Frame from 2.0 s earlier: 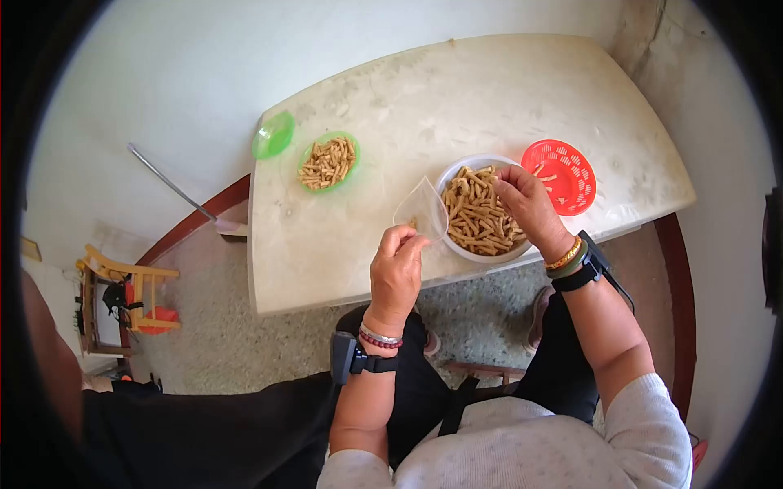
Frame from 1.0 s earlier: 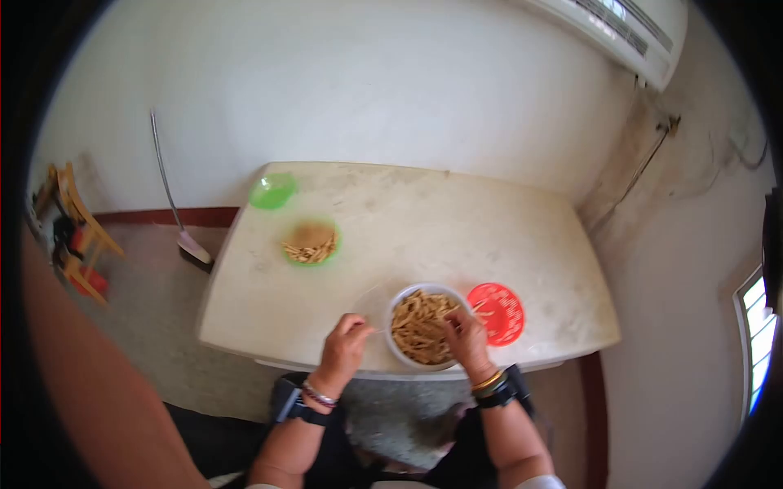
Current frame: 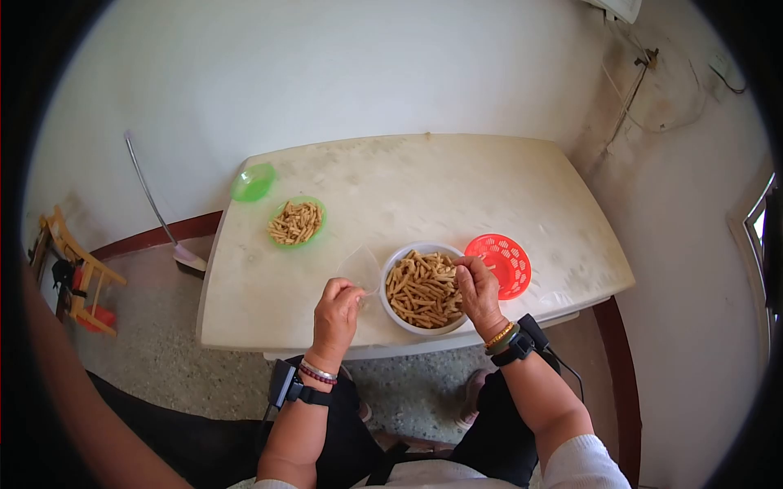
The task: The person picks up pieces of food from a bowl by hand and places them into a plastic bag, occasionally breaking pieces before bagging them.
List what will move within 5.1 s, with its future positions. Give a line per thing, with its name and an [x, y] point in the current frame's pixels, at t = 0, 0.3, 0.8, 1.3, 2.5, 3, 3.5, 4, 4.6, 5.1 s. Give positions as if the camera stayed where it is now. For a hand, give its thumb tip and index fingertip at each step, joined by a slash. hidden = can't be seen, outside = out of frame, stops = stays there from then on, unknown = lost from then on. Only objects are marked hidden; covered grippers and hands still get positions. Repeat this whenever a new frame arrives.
tan snack stick: hidden hidden hidden hidden hidden hidden hidden [448, 305] [455, 272] [460, 269]
right hand: [459, 267]/[456, 265] [464, 266]/[458, 265] [466, 263]/[462, 262] [441, 300]/[440, 293] [422, 265]/[420, 260] [432, 259]/[429, 254] [455, 283]/[452, 276] [454, 303]/[452, 303] [459, 269]/[456, 269] [466, 261]/[463, 260]

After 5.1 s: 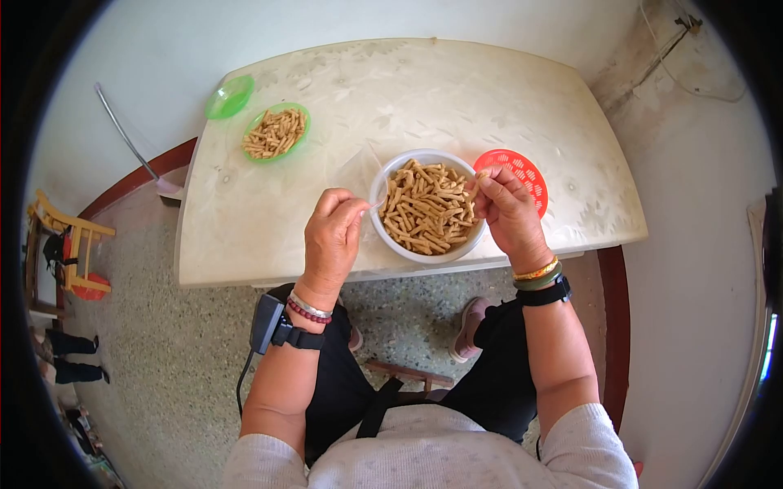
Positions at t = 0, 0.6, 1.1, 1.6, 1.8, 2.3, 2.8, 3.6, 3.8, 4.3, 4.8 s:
clear plastic bag: [361, 178] [354, 176] [345, 175] [353, 185] [347, 182] [339, 177] [339, 177] [342, 184] [338, 179] stops
tan snack stick: hidden hidden hidden [364, 180] [354, 200] hidden hidden hidden hidden hidden hidden
left hand: [359, 211]/[364, 205] [351, 210]/[357, 204] [343, 208]/[350, 201] [349, 226]/[359, 215] [344, 217]/[352, 211] [337, 208]/[342, 201] [337, 210]/[342, 202] [344, 217]/[352, 208] [339, 213]/[345, 207] stops
right hand: [482, 178]/[479, 177] [432, 156]/[425, 149] [420, 209]/[424, 202] [381, 180]/[377, 169] [392, 166]/[390, 150] [428, 192]/[429, 191] [423, 196]/[422, 186] [377, 180]/[369, 165] [399, 161]/[393, 143] [408, 190]/[405, 188] [414, 171]/[411, 171]

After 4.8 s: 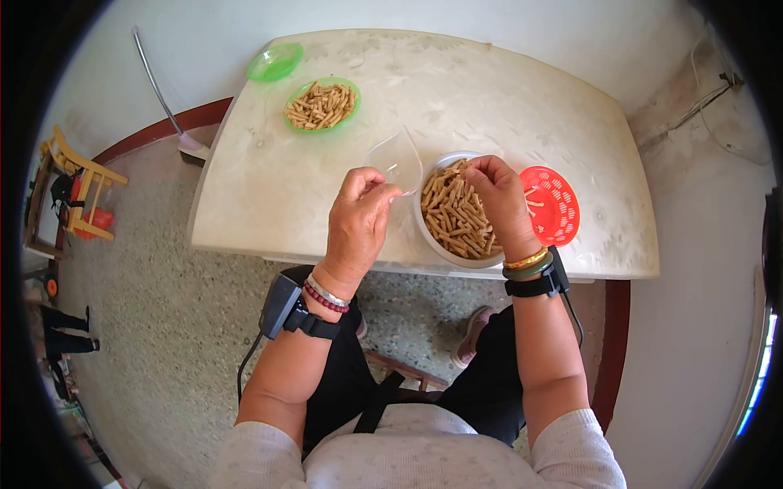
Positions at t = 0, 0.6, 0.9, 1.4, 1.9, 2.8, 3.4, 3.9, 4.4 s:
right hand: [469, 172]/[465, 171] [441, 159]/[430, 140] [459, 182]/[455, 172] [452, 185]/[454, 177] [453, 209]/[452, 200] [459, 166]/[458, 164] [466, 218]/[468, 211] [457, 231]/[467, 227] [455, 199]/[461, 200]

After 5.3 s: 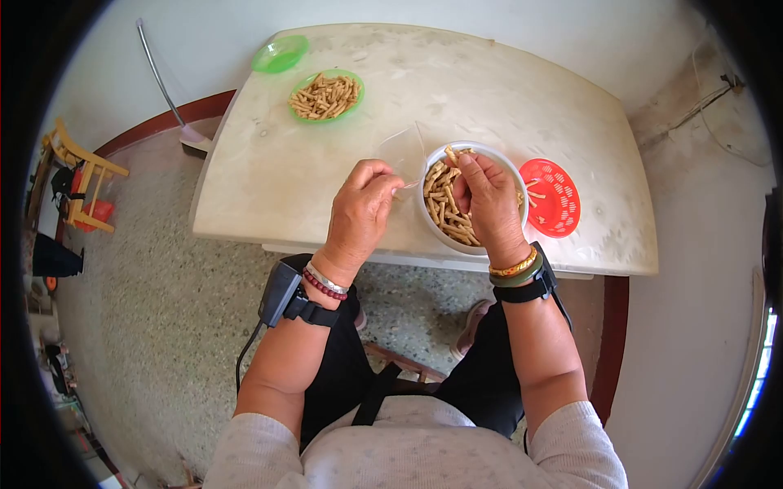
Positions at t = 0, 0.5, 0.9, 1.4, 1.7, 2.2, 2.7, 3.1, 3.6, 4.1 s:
tan snack stick: [451, 155] [455, 154] [570, 160] [542, 195] stops
right hand: [461, 157]/[446, 166] [464, 161]/[454, 157] [577, 163]/[575, 162] [497, 195]/[497, 187] [477, 196]/[481, 196] [478, 179]/[469, 182] [431, 163]/[429, 156] [479, 192]/[480, 186] [469, 214]/[473, 212] [456, 197]/[462, 191]

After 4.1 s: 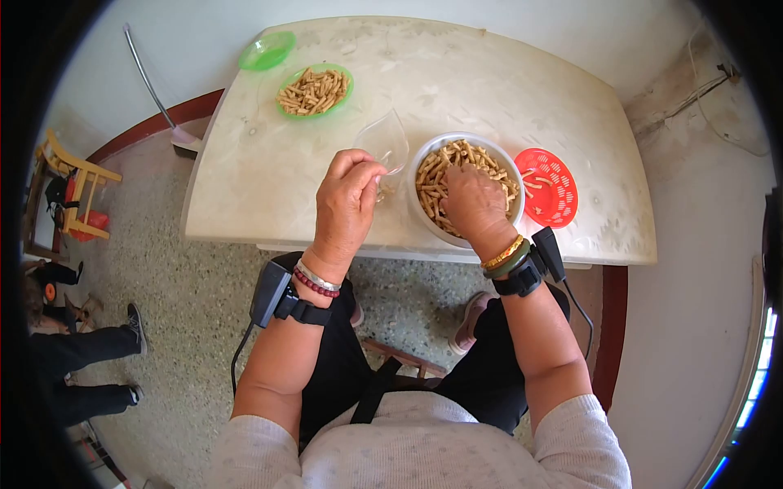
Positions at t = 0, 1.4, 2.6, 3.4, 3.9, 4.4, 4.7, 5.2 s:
tan snack stick: hidden hidden hidden hidden [438, 213] [394, 163] hidden hidden
right hand: [449, 189]/[455, 183] [468, 168]/[466, 161] [433, 155]/[436, 152] [456, 208]/[458, 206] [444, 204]/[448, 200] [421, 144]/[426, 134] [511, 164]/[512, 160] [506, 198]/[510, 196]

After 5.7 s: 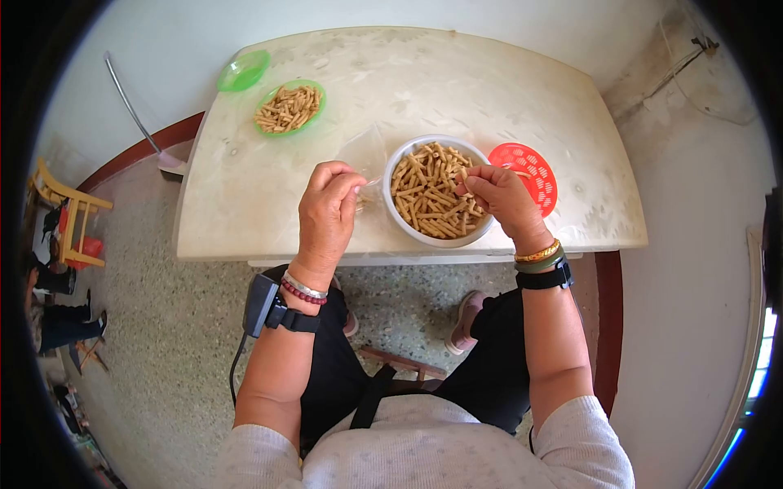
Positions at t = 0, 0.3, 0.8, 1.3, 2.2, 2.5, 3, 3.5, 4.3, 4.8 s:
tan snack stick: [464, 175] [487, 167] hidden hidden hidden hidden hidden hidden hidden hidden
tan snack stick: hidden hidden hidden hidden hidden hidden [432, 196] [394, 149] hidden hidden
right hand: [466, 178]/[458, 179] [490, 171]/[479, 172] [533, 166]/[532, 158] [468, 192]/[463, 178] [400, 151]/[396, 138] [466, 158]/[462, 155] [441, 196]/[445, 192] [400, 156]/[392, 156] [425, 203]/[430, 194] [445, 171]/[448, 167]

